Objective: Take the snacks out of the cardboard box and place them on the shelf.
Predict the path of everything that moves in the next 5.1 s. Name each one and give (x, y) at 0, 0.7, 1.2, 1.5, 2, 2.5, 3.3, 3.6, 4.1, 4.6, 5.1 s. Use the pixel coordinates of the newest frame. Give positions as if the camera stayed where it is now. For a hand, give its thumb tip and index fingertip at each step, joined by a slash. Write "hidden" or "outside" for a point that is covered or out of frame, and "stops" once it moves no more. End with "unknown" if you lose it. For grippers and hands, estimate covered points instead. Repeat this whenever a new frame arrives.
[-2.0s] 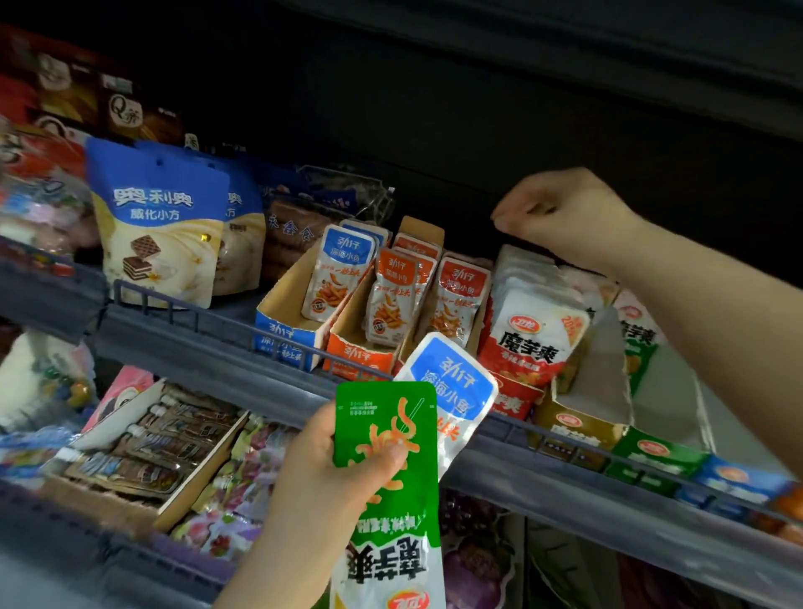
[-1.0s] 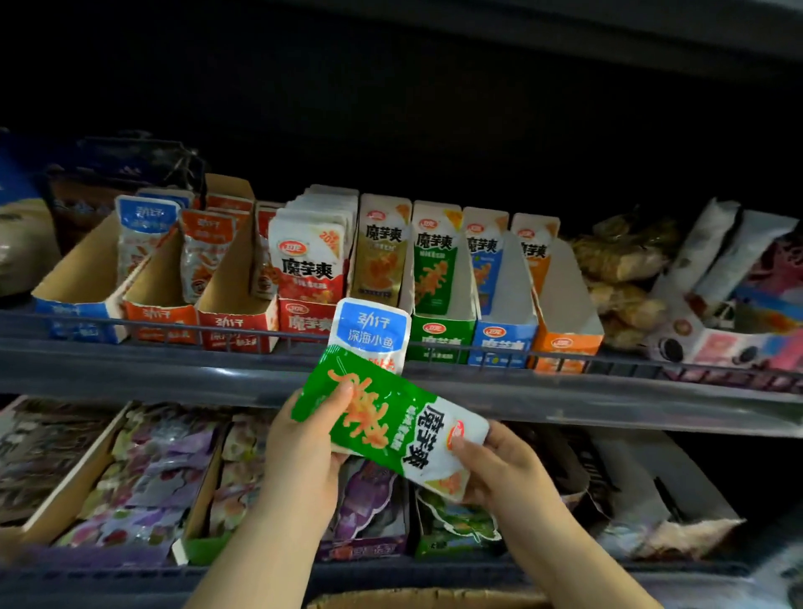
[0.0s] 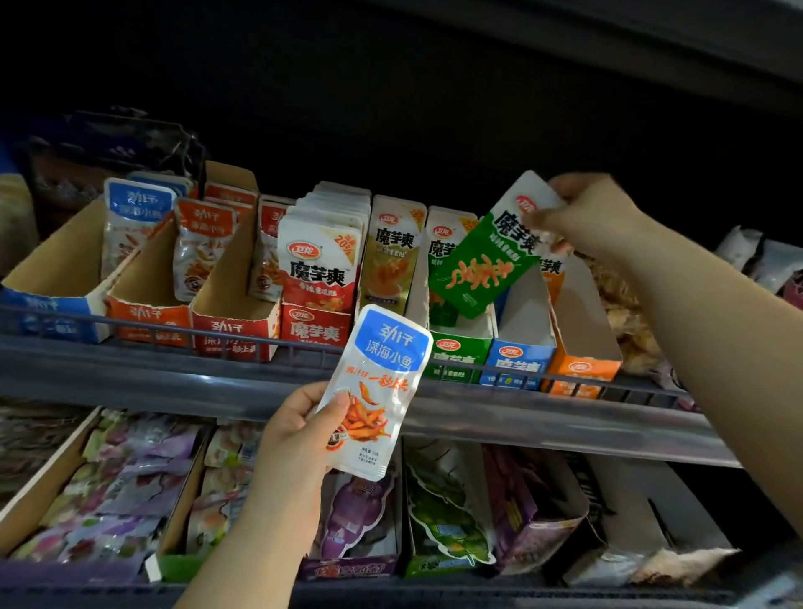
green konjac snack packet: (497, 249) (454, 277) (448, 274) stops
blue and white fish snack packet: (375, 392) (370, 385) (368, 383) (380, 382) (426, 377) (571, 238) (504, 289) (500, 282) (517, 251) (331, 138) (56, 147)
left hand: (347, 392)/(354, 385) (344, 383)/(350, 379) (338, 382)/(345, 378) (352, 383)/(359, 376) (389, 374)/(396, 368) (413, 401)/(387, 347) (412, 402)/(391, 349) (412, 402)/(392, 349) (413, 402)/(394, 350) (193, 365)/(156, 313) (85, 372)/(5, 313)
right hand: (518, 210)/(523, 196) (457, 250)/(448, 223) (455, 235)/(466, 191) (442, 228)/(453, 198) (447, 356)/(450, 344) (601, 228)/(610, 206) (513, 258)/(509, 241) (505, 256)/(509, 234) (525, 214)/(523, 207) (324, 68)/(331, 50) (84, 99)/(93, 85)

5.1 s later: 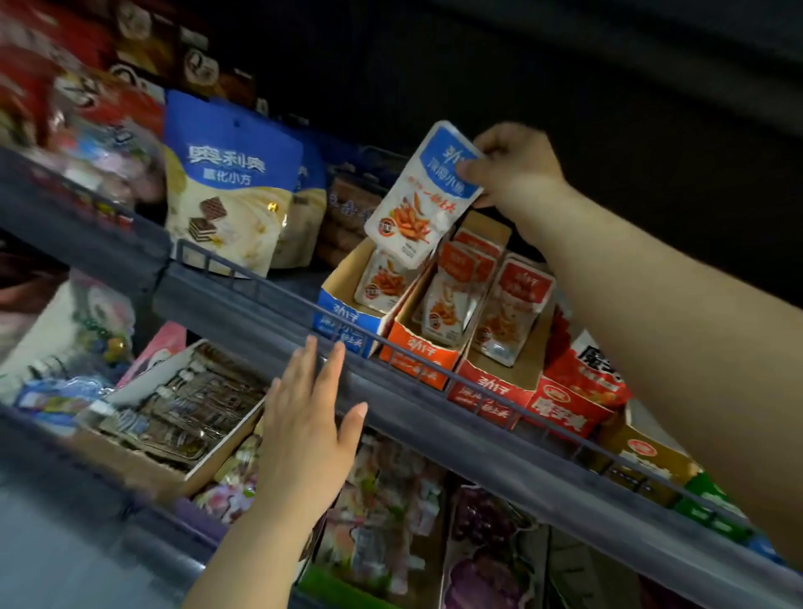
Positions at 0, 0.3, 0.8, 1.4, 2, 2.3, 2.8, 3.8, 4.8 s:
blue and white fish snack packet: (424, 195) (397, 247) (392, 265) stops
orange and white fish snack packet: (452, 294) (452, 294) (452, 294) (446, 293) (440, 319) stops
left hand: (367, 389)/(333, 320) (366, 399)/(333, 332) (361, 406)/(335, 348) (361, 412)/(331, 347) (361, 396)/(312, 330) (404, 448)/(368, 368) outside outside outside
right hand: (454, 158)/(460, 147) (417, 215)/(415, 206) (420, 238)/(424, 210) (456, 249)/(448, 240) (460, 241)/(453, 221) (493, 261)/(473, 243) outside outside outside

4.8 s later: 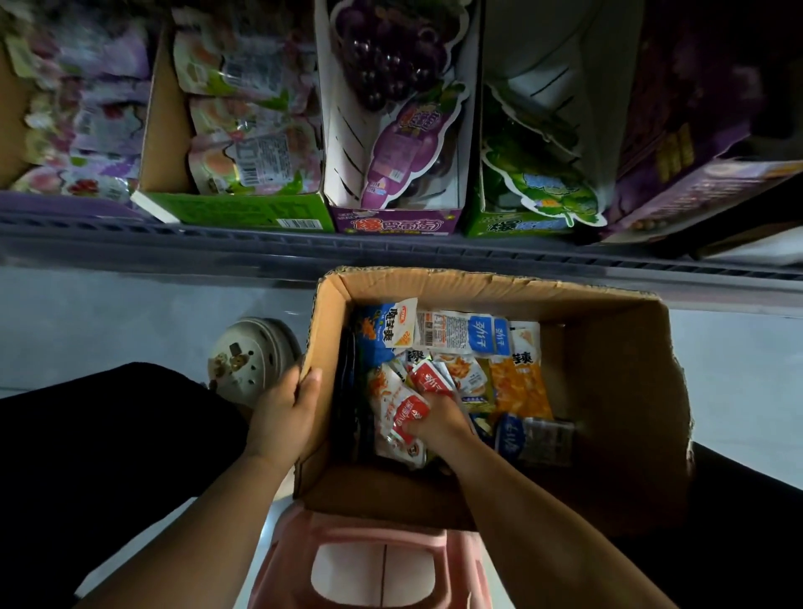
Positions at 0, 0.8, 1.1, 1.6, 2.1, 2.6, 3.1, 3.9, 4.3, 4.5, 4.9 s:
blue and white fish snack packet: hidden (517, 492) (557, 515) (657, 268) (607, 81) hidden hidden hidden hidden hidden hidden
red and white fish snack packet: (399, 417) (554, 436) (500, 430) (507, 270) (434, 151) hidden hidden hidden hidden hidden hidden
yellow konjac snack packet: hidden hidden (704, 366) (659, 35) outside hidden hidden hidden hidden hidden hidden
left hand: (313, 365)/(308, 366) (578, 430)/(596, 252) (519, 459)/(548, 389) (577, 279)/(587, 249) (531, 98)/(497, 87) unknown
right hand: (402, 420)/(411, 402) (584, 473)/(570, 441) (596, 430)/(591, 388) outside/(724, 105) (670, 147)/(682, 122) unknown

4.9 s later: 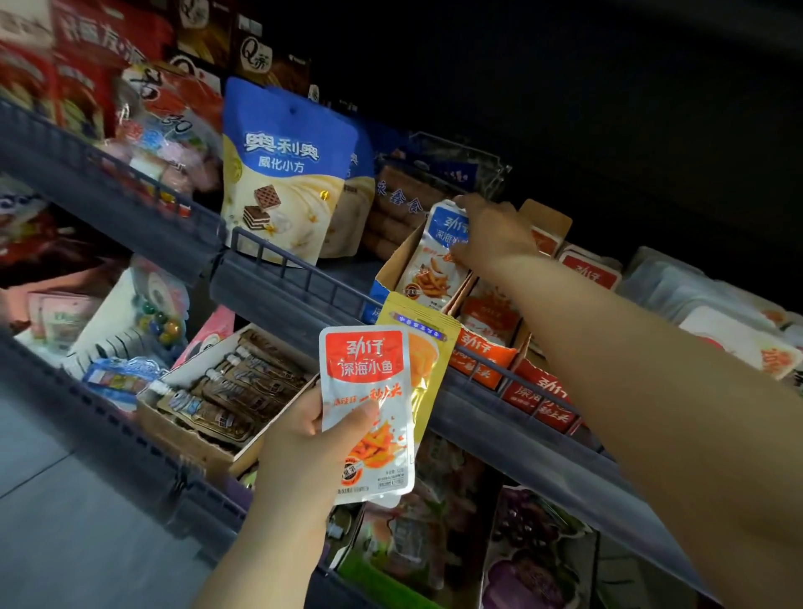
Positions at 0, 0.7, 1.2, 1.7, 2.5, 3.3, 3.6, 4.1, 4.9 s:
red and white fish snack packet: (368, 413) (394, 433) (494, 342) (624, 272) (616, 268) (573, 306) stops
yellow konjac snack packet: (417, 367) (463, 412) (423, 453) (448, 420) (468, 409) (477, 404) (489, 407) (553, 420) outside
left hand: (374, 395)/(370, 396) (407, 426)/(402, 419) (417, 421)/(417, 405) (424, 416)/(421, 401) (453, 405)/(440, 394) (451, 405)/(450, 392) (462, 405)/(461, 390) (512, 433)/(512, 397) outside
right hand: (454, 241)/(460, 196) (397, 359)/(377, 319) (500, 282)/(522, 274) (642, 221)/(642, 212) (647, 233)/(633, 223) (593, 262)/(584, 261) (598, 253)/(589, 236) (639, 250)/(620, 233) outside

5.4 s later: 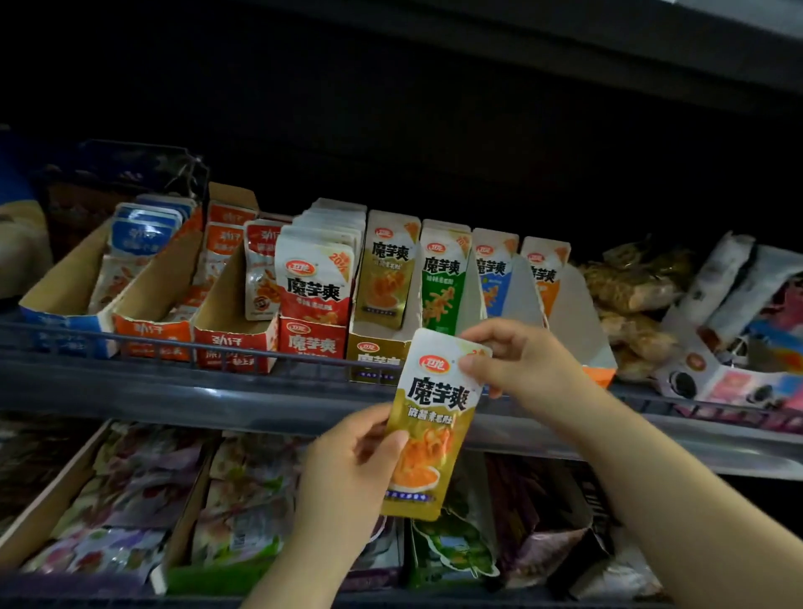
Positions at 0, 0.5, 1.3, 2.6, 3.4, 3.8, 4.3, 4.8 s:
yellow konjac snack packet: (430, 423) (445, 248) (389, 274) stops
left hand: (404, 424)/(418, 406) (371, 374)/(324, 324) (367, 430)/(344, 358) (354, 511)/(362, 477) outside outside outside outside
right hand: (450, 357)/(453, 346) (482, 207)/(483, 202) (405, 226)/(393, 224) (430, 384)/(427, 359) outside outside outside outside

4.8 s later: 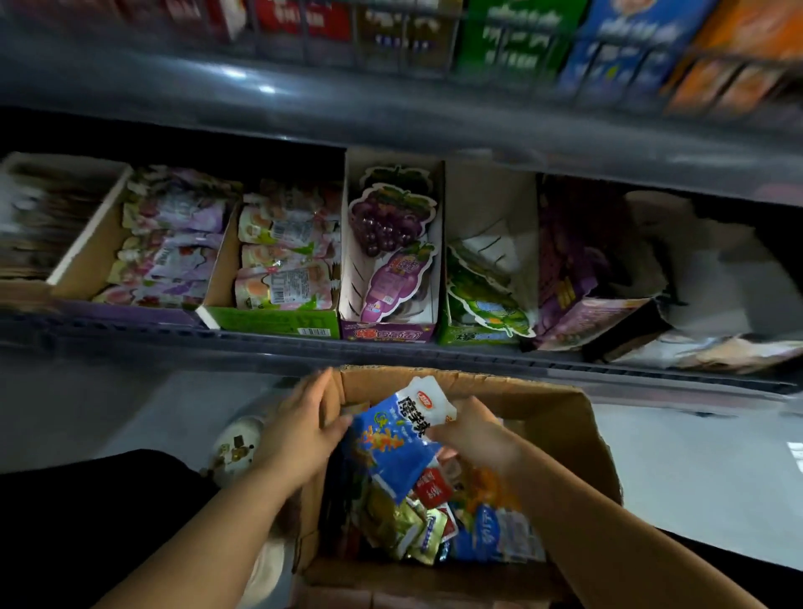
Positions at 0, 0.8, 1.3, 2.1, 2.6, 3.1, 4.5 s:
blue konjac snack packet: (399, 434) (494, 354) (501, 323) (541, 281) (669, 250) outside outside
blue konjac snack packet: hidden (497, 429) (495, 395) (526, 371) (557, 329) (568, 219) (501, 139)
red and white fish snack packet: (430, 482) (564, 421) (540, 396) (575, 388) (574, 335) (537, 247) (462, 144)
left hand: (351, 408)/(329, 354) (482, 374)/(491, 364) (490, 343)/(479, 317) (513, 372)/(500, 315) (522, 343)/(544, 286) (510, 248)/(528, 205) (445, 129)/(441, 108)
right hand: (428, 431)/(420, 429) (520, 312)/(520, 310) (519, 277)/(520, 268) (575, 247)/(570, 266) (723, 219)/(704, 241) outside outside

